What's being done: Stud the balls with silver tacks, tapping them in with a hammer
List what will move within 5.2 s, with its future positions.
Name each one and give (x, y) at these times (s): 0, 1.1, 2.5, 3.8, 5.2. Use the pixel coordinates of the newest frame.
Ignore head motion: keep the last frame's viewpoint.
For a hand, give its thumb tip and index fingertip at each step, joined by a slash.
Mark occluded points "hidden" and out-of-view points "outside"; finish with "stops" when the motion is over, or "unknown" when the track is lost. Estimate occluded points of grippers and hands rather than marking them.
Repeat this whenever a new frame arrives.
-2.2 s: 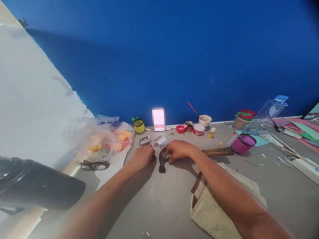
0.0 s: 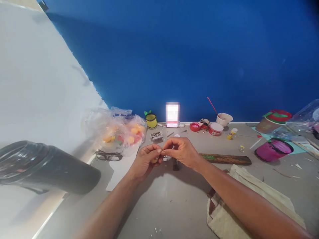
claw hammer with wooden handle: (209, 158) (209, 158) (209, 158) (209, 158) (182, 137)
yellow ball studded with silver tacks: (159, 158) (155, 152) (158, 154) (157, 153) (155, 150)
left hand: (164, 149)/(160, 155) (160, 157)/(157, 145) (160, 157)/(160, 148) (162, 158)/(159, 147) (161, 155)/(157, 144)
right hand: (160, 151)/(163, 151) (160, 152)/(163, 154) (158, 154)/(163, 157) (158, 151)/(163, 153) (175, 142)/(167, 134)

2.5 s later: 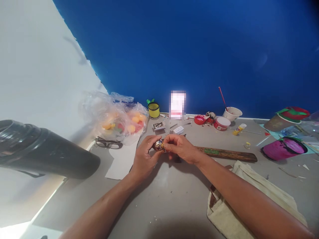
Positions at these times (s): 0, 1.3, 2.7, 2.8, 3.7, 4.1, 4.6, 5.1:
claw hammer with wooden handle: (212, 152) (212, 152) (190, 129) (185, 136) (216, 157) (218, 160) stops
yellow ball studded with silver tacks: (159, 145) (159, 144) (156, 140) (157, 143) (151, 144) hidden hidden hidden
left hand: (162, 149)/(163, 139) (164, 149)/(162, 138) (163, 146)/(159, 135) (164, 147)/(160, 135) (160, 143)/(160, 147) (165, 143)/(166, 144) stops
right hand: (161, 145)/(165, 148) (161, 142)/(165, 144) (180, 133)/(172, 124) (176, 137)/(168, 129) (191, 154)/(191, 151) (190, 155)/(187, 150) (185, 151)/(187, 147) (184, 142)/(186, 142)

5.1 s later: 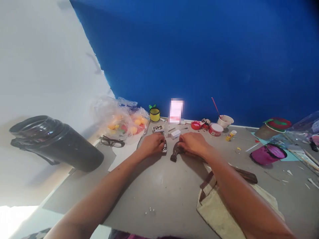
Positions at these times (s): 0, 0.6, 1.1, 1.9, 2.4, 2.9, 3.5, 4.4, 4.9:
claw hammer with wooden handle: (205, 158) (212, 162) (212, 162) (212, 162) (212, 162) (212, 162) (212, 162) (202, 158) (187, 131)
left hand: (162, 142)/(163, 146) (165, 141)/(163, 142) (162, 139)/(164, 145) (164, 146)/(164, 137) (164, 146)/(164, 137) (163, 145)/(164, 137) (161, 147)/(164, 139) (166, 148)/(164, 136) (165, 148)/(164, 139)
right hand: (180, 143)/(182, 143) (166, 139)/(165, 139) (164, 139)/(164, 141) (163, 142)/(164, 141) (163, 144)/(165, 143) (162, 143)/(164, 143) (162, 144)/(164, 144) (188, 159)/(187, 151) (184, 136)/(178, 131)

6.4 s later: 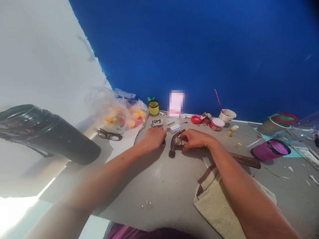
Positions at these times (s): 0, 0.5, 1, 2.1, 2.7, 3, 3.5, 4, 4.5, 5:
claw hammer with wooden handle: (205, 150) (204, 150) (204, 154) (212, 156) stops
yellow ball studded with silver tacks: hidden hidden hidden (155, 139) (160, 134) (159, 132) (161, 132) (160, 132) (161, 133) (162, 135)
left hand: (162, 142)/(162, 142) (160, 141)/(160, 142) (159, 141)/(160, 143) (164, 135)/(162, 138) (165, 140)/(164, 129) (162, 136)/(163, 126) (162, 134)/(164, 127) (163, 134)/(164, 127) (164, 135)/(164, 126) (165, 135)/(167, 133)
right hand: (186, 150)/(187, 146) (187, 152)/(186, 147) (186, 152)/(185, 148) (163, 139)/(164, 140) (167, 133)/(169, 134) (168, 132)/(170, 134) (164, 133)/(165, 136) (163, 132)/(165, 136) (163, 133)/(165, 136) (164, 135)/(167, 138)

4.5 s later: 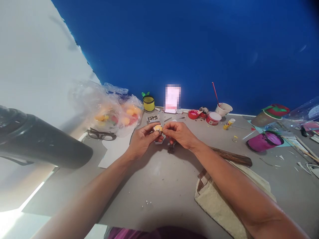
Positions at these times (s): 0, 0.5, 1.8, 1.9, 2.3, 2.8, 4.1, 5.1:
claw hammer with wooden handle: (214, 151) (214, 151) (214, 151) (214, 151) (214, 151) (205, 150) (205, 146) (196, 146)
yellow ball studded with silver tacks: (158, 129) (160, 132) (161, 134) (160, 133) (161, 133) (154, 129) (151, 129) (150, 129)
left hand: (161, 132)/(161, 123) (163, 132)/(165, 130) (165, 134)/(167, 132) (165, 133)/(166, 132) (163, 131)/(167, 130) (151, 124)/(158, 128) (148, 120)/(153, 130) (148, 120)/(152, 131)
right hand: (160, 130)/(163, 133) (162, 132)/(165, 135) (163, 134)/(168, 138) (162, 133)/(167, 136) (164, 128)/(165, 129) (185, 148)/(184, 143) (182, 149)/(187, 145) (174, 92)/(181, 94)

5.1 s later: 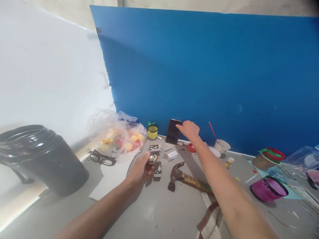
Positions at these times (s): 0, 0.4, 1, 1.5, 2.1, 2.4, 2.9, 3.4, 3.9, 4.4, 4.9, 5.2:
claw hammer with wooden handle: (195, 184) (195, 184) (213, 192) (214, 193) (212, 192) (212, 191) (210, 192) (210, 191) (211, 189) (214, 193) stops
yellow ball studded with silver tacks: (153, 159) (153, 160) (151, 155) (156, 162) (159, 163) (147, 161) (150, 161) (153, 162) (156, 163) (157, 172) (159, 183) (164, 178)
left hand: (152, 150)/(154, 161) (153, 150)/(156, 161) (150, 152)/(155, 151) (158, 159)/(161, 157) (161, 163)/(163, 160) (152, 154)/(150, 158) (155, 165)/(155, 170) (161, 171)/(160, 173) (162, 166)/(161, 169) (168, 179)/(165, 184) (166, 173)/(166, 181) (169, 179)/(171, 171)
right hand: (177, 125)/(183, 127) (174, 142)/(181, 146) (180, 180)/(184, 178) (180, 180)/(184, 177) (180, 180)/(185, 177) (180, 180)/(186, 177) (180, 180)/(186, 176) (179, 180)/(185, 176) (178, 179)/(184, 175) (165, 178)/(163, 177) (168, 174)/(169, 176) (174, 172)/(175, 172)

